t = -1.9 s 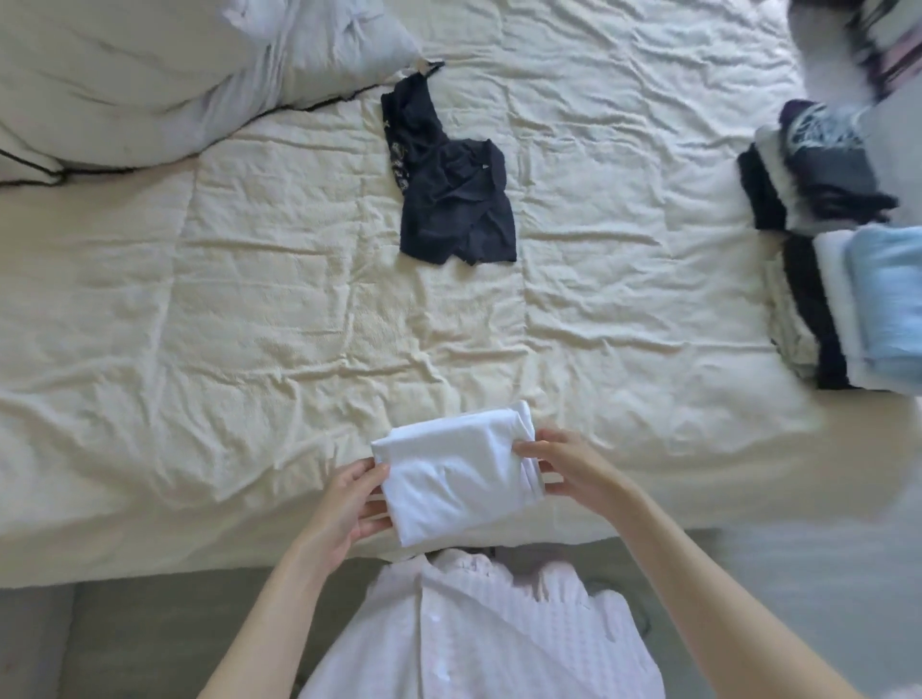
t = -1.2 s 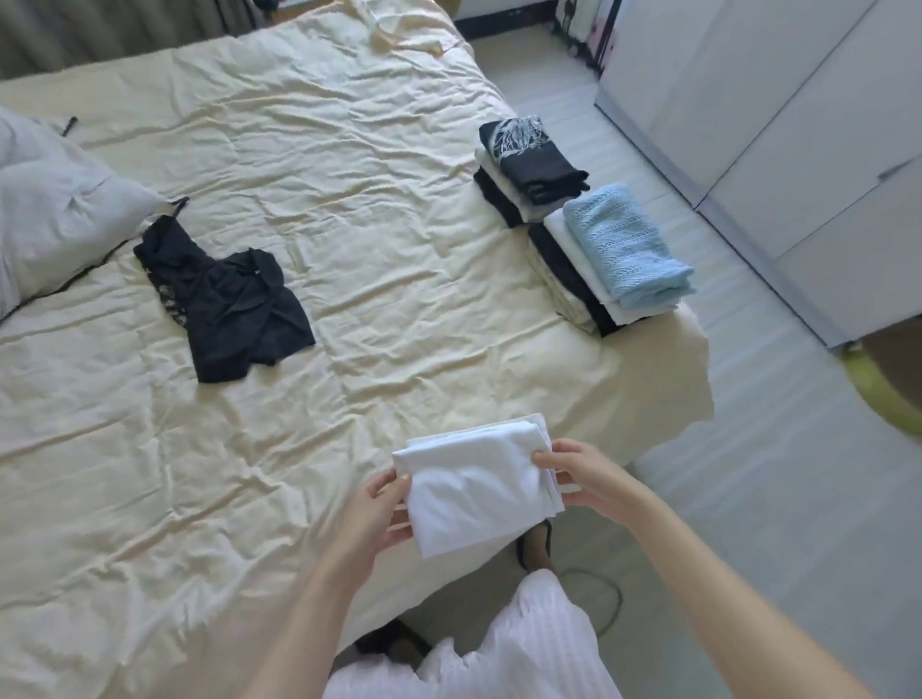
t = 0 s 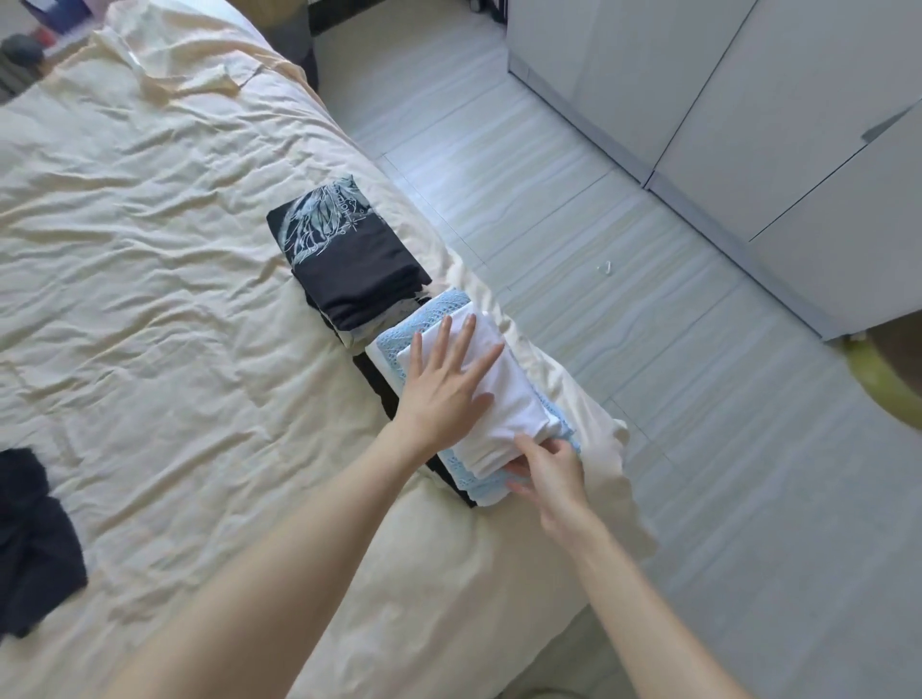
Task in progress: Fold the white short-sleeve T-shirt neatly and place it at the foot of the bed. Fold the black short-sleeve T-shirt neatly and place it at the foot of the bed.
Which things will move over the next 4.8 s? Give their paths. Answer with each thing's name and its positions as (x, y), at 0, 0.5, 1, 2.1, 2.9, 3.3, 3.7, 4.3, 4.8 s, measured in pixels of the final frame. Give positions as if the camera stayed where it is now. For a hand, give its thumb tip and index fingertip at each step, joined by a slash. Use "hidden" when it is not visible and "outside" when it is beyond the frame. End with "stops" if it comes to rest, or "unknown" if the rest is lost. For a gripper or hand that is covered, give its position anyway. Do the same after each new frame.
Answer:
white T-shirt: (487, 392) (464, 386) (387, 448) hidden hidden hidden hidden hidden hidden
black printed T-shirt: (32, 545) (32, 545) (32, 545) outside outside outside hidden outside hidden
left hand: (487, 389)/(496, 338) (448, 400)/(453, 354) (110, 679)/(91, 628) outside outside unknown
right hand: (514, 435)/(517, 434) (497, 427)/(502, 385) (170, 605)/(162, 543) outside outside unknown

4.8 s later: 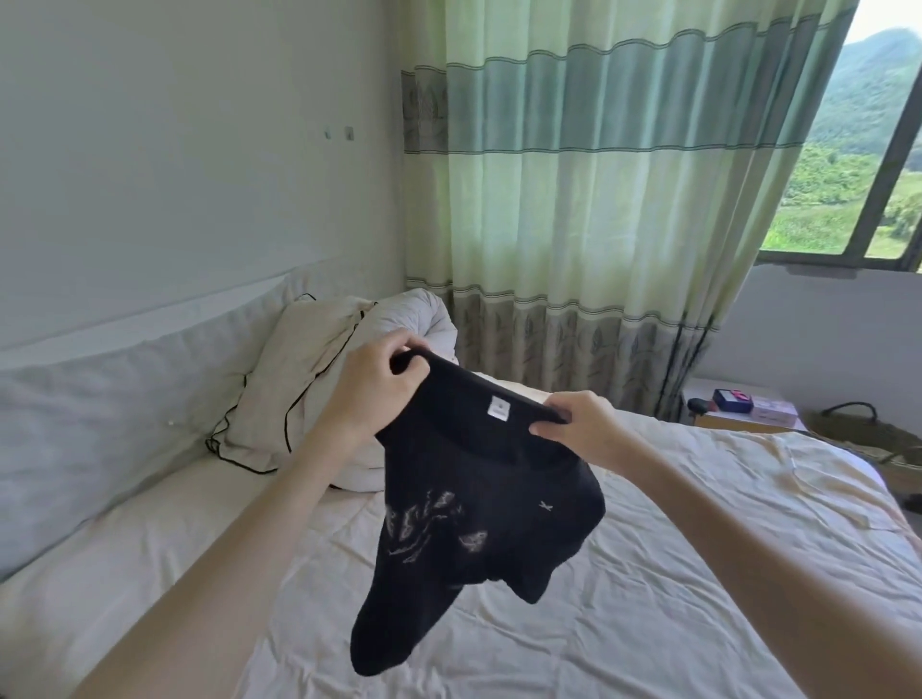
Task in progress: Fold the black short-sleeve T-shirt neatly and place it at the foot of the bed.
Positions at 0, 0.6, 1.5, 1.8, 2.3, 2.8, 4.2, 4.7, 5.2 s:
black printed T-shirt: (468, 497) (420, 579) outside outside outside outside outside outside outside
left hand: (418, 355)/(434, 353) (334, 397)/(329, 427) (277, 673)/(297, 686) (285, 610)/(295, 615) (328, 611)/(323, 617) (356, 591)/(351, 590) outside/(400, 695) outside (481, 623)/(484, 627)
right hand: (531, 426)/(545, 430) (518, 413)/(515, 429) (578, 603)/(583, 636) (536, 556)/(547, 582) (464, 579)/(467, 589) (458, 570)/(461, 572) (517, 686)/(519, 695) (539, 657)/(545, 649) (528, 661)/(524, 649)

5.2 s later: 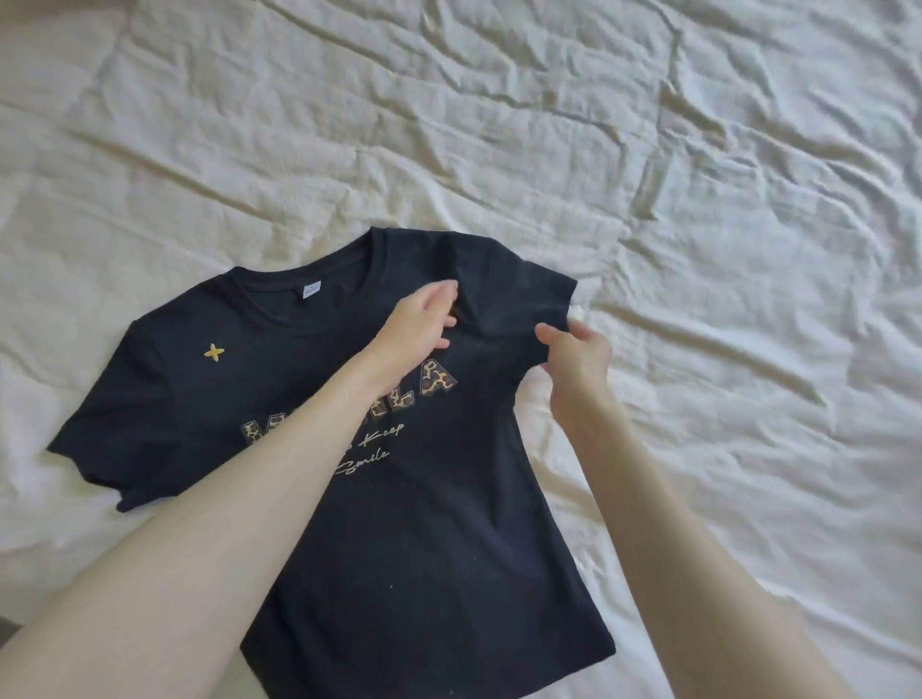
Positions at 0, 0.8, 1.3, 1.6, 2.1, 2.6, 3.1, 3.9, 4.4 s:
black printed T-shirt: (386, 476) (387, 469) (387, 473) (362, 478) (370, 464) (330, 484) (361, 464) (368, 464) (376, 446)
left hand: (451, 284)/(454, 281) (454, 248)/(440, 243) (404, 311)/(383, 313) (253, 406)/(261, 387) (95, 426)/(101, 427) (196, 391)/(208, 390) (236, 456)/(224, 465) (233, 485)/(220, 486) (264, 624)/(264, 631)
right hand: (539, 330)/(533, 314) (478, 380)/(492, 351) (441, 431)/(456, 380) (368, 474)/(377, 417) (176, 528)/(167, 470) (287, 426)/(271, 434) (159, 335)/(204, 332) (259, 360)/(280, 333) (412, 604)/(411, 560)

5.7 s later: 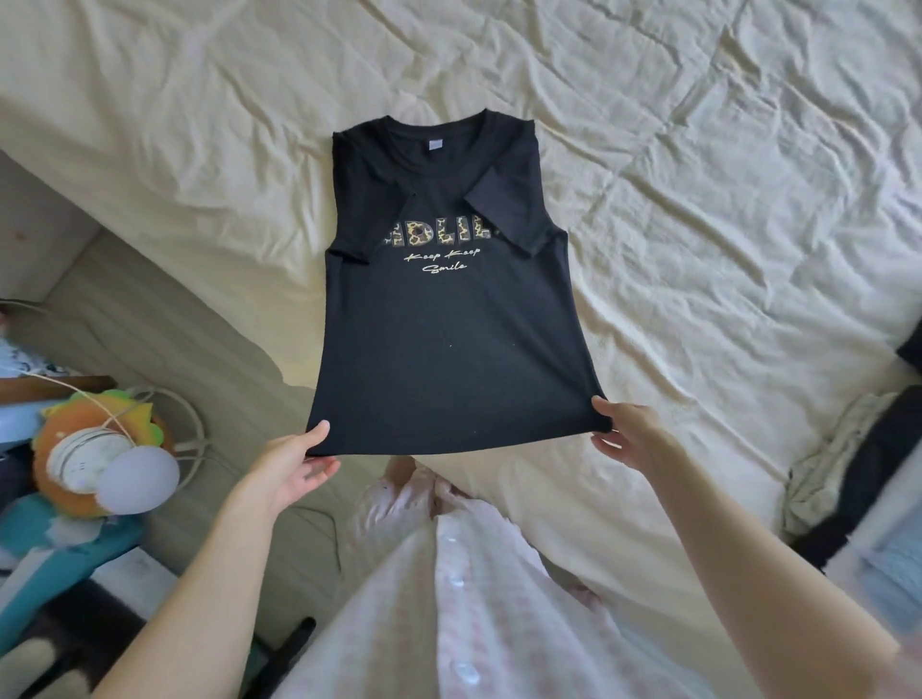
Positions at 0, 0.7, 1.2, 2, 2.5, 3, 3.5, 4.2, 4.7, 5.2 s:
black printed T-shirt: (449, 295) (438, 216) (438, 191) (447, 252) (480, 238) (505, 246) (508, 252) (516, 332) (506, 301) (502, 291)
left hand: (332, 428)/(329, 435) (290, 211)/(293, 213) (306, 162)/(310, 160) (333, 312)/(334, 317) (402, 242)/(394, 250) (479, 332)/(489, 307) (442, 353)/(478, 316) (457, 369)/(476, 365) (463, 276)/(457, 284) (455, 267)/(446, 275)
right hand: (588, 406)/(594, 413) (592, 180)/(590, 189) (563, 139)/(555, 140) (571, 295)/(572, 298) (516, 283)/(499, 306) (559, 277)/(558, 279) (569, 295)/(574, 307) (566, 374)/(575, 388) (540, 308)/(546, 281) (521, 311)/(526, 275)

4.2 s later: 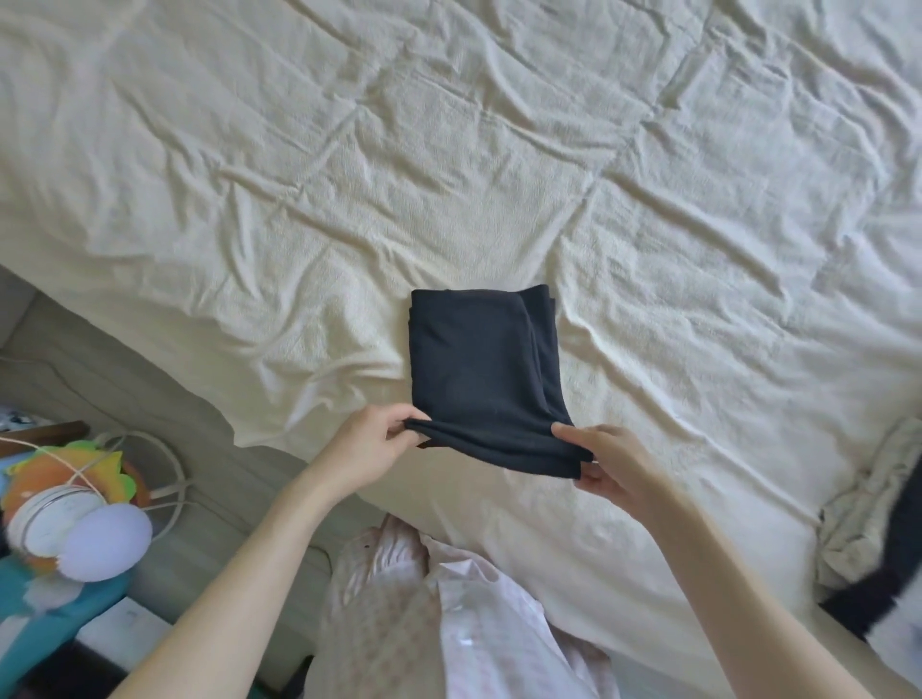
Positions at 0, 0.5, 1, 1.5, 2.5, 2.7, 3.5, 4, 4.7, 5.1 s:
black printed T-shirt: (487, 379) (475, 340) (472, 326) (476, 329) (587, 581) outside outside outside outside outside
left hand: (418, 433)/(437, 431) (420, 318)/(416, 325) (412, 304)/(402, 315) (405, 309)/(416, 322) (483, 547)/(491, 523) outside/(600, 697) outside outside outside outside
right hand: (547, 428)/(560, 443) (513, 351)/(518, 317) (493, 351)/(496, 306) (533, 303)/(530, 330) (731, 645)/(705, 602) outside outside outside outside outside

